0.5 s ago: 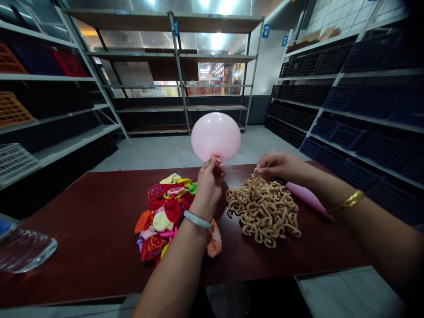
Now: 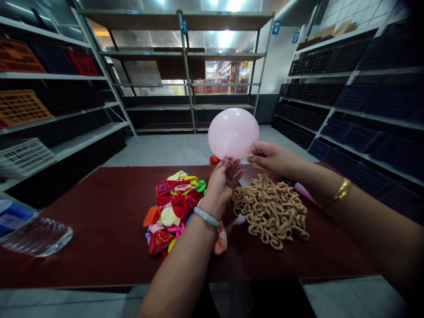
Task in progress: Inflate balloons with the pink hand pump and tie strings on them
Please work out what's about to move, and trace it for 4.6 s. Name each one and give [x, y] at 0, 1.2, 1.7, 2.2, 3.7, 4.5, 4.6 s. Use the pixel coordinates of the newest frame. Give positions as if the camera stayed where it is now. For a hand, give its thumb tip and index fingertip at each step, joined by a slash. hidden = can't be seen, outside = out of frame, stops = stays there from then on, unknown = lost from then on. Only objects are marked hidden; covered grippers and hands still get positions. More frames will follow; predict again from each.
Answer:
pink balloon: [233, 134] [231, 140] [239, 141] [258, 132] [248, 127] [247, 145] [247, 144]
short tan string: [256, 164] [231, 159] [220, 167] [221, 167] [237, 166] [241, 173] [241, 174]
left hand: [230, 157]/[231, 161] [239, 165]/[235, 167] [232, 168]/[225, 169] [233, 164]/[230, 164] [238, 163]/[240, 169] [246, 170]/[247, 175] [247, 170]/[247, 176]
right hand: [246, 159]/[252, 160] [224, 146]/[229, 145] [217, 164]/[227, 172] [226, 167]/[229, 167] [240, 171]/[240, 172] [246, 170]/[245, 170] [246, 171]/[244, 172]

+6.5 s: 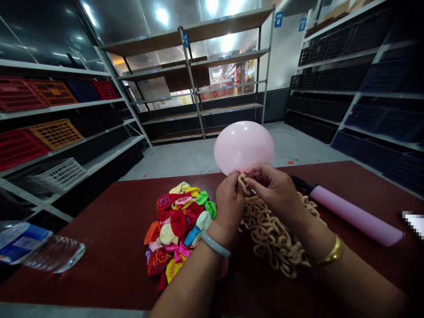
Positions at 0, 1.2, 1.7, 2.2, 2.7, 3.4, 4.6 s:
pink balloon: [244, 148] [234, 148] [235, 140] [233, 148] [235, 146] [215, 162] hidden
short tan string: [242, 182] [244, 181] [253, 178] [245, 179] [245, 177] hidden hidden
left hand: [243, 179]/[247, 183] [240, 176]/[244, 179] [249, 179]/[251, 185] [245, 179]/[248, 184] [244, 179]/[243, 182] [239, 177]/[241, 177] [218, 171]/[229, 168]
right hand: [246, 180]/[246, 176] [248, 177]/[253, 179] [258, 169]/[267, 165] [251, 171]/[254, 171] [242, 169]/[243, 175] [204, 178]/[208, 178] [230, 174]/[222, 163]

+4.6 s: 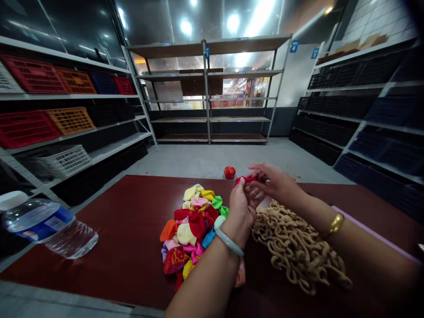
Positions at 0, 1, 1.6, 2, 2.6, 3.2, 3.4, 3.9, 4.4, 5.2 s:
pink hand pump: [361, 224] hidden [274, 195] [280, 197] [283, 196] [283, 197] [276, 204] [282, 203] [303, 201] [273, 191]
red Hello Kitty balloon: [246, 180] [234, 174] [217, 175] [227, 177] [231, 178] [232, 177] [224, 187] [198, 181] [188, 174] [170, 181]
left hand: [241, 177]/[252, 176] [228, 169]/[236, 174] [220, 167]/[225, 173] [241, 170]/[238, 174] [246, 172]/[244, 174] [236, 170]/[246, 176] [233, 173]/[238, 184] [212, 164]/[220, 189] [216, 166]/[226, 191] [194, 168]/[206, 186]

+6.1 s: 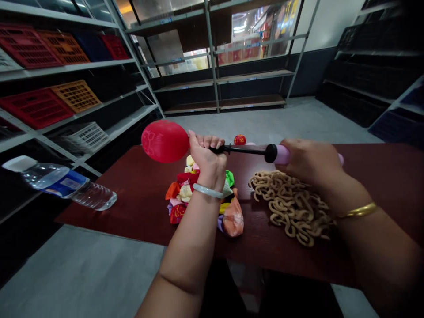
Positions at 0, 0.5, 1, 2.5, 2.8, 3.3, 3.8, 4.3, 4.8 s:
pink hand pump: [284, 155] [275, 156] [282, 154] [286, 151] [289, 151] [270, 161] [289, 153] [272, 160] [290, 151]
red Hello Kitty balloon: [165, 141] [173, 131] [177, 145] [148, 137] [150, 143] [171, 136] [135, 136] [180, 137] [141, 141]
left hand: [186, 129]/[204, 147] [199, 124]/[214, 146] [198, 127]/[214, 148] [187, 122]/[202, 144] [179, 127]/[199, 144] [209, 127]/[229, 148] [173, 125]/[195, 144] [215, 128]/[231, 151] [182, 123]/[199, 145]
right hand: [278, 162]/[284, 153] [266, 159]/[271, 148] [274, 157]/[279, 147] [278, 157]/[281, 146] [282, 156]/[285, 144] [258, 164]/[267, 151] [280, 158]/[286, 146] [262, 165]/[268, 151] [283, 158]/[287, 148]

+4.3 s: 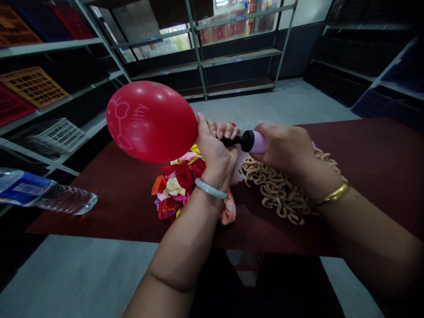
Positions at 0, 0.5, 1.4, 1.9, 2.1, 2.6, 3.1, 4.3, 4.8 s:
pink hand pump: [260, 142] [279, 131] [270, 135] [271, 137] [262, 142] [277, 131] [264, 141] [260, 142] [279, 129]
red Hello Kitty balloon: [152, 122] [100, 128] [108, 122] [139, 126] [148, 125] [82, 118] [140, 127] [136, 124] [74, 133]
left hand: [194, 108]/[215, 135] [154, 105]/[178, 131] [156, 105]/[182, 130] [185, 110]/[204, 135] [198, 111]/[216, 136] [154, 103]/[175, 131] [196, 111]/[211, 136] [197, 109]/[212, 136] [152, 107]/[170, 132]
right hand: [251, 148]/[257, 133] [272, 140]/[276, 129] [263, 144]/[266, 134] [262, 144]/[266, 131] [252, 150]/[257, 133] [268, 143]/[272, 133] [254, 148]/[258, 130] [251, 150]/[255, 136] [273, 138]/[275, 128]

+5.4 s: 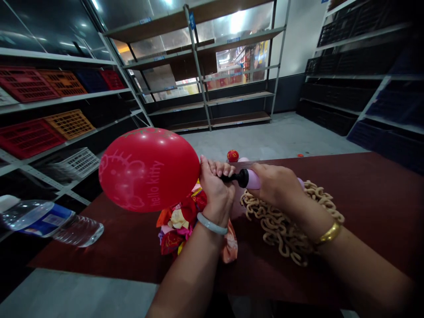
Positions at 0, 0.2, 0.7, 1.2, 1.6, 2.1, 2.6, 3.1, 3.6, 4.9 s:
pink hand pump: [256, 179] [260, 176] [270, 175] [255, 182] [264, 175] [262, 177] [260, 177] [269, 174] [255, 184] [338, 177]
red Hello Kitty balloon: [149, 170] [127, 168] [145, 173] [159, 171] [119, 174] [155, 172] [137, 167] [143, 176] [155, 167] [176, 140]
left hand: [204, 154]/[213, 173] [184, 152]/[195, 171] [185, 155]/[197, 172] [204, 157]/[216, 175] [174, 154]/[188, 171] [204, 157]/[216, 175] [191, 154]/[201, 171] [194, 155]/[204, 173] [204, 156]/[213, 174] [218, 152]/[219, 169]
right hand: [248, 185]/[251, 171] [255, 182]/[254, 168] [265, 179]/[265, 168] [248, 188]/[249, 170] [261, 180]/[259, 168] [256, 182]/[255, 163] [254, 184]/[250, 168] [261, 180]/[258, 163] [244, 192]/[237, 172] [323, 175]/[330, 169]

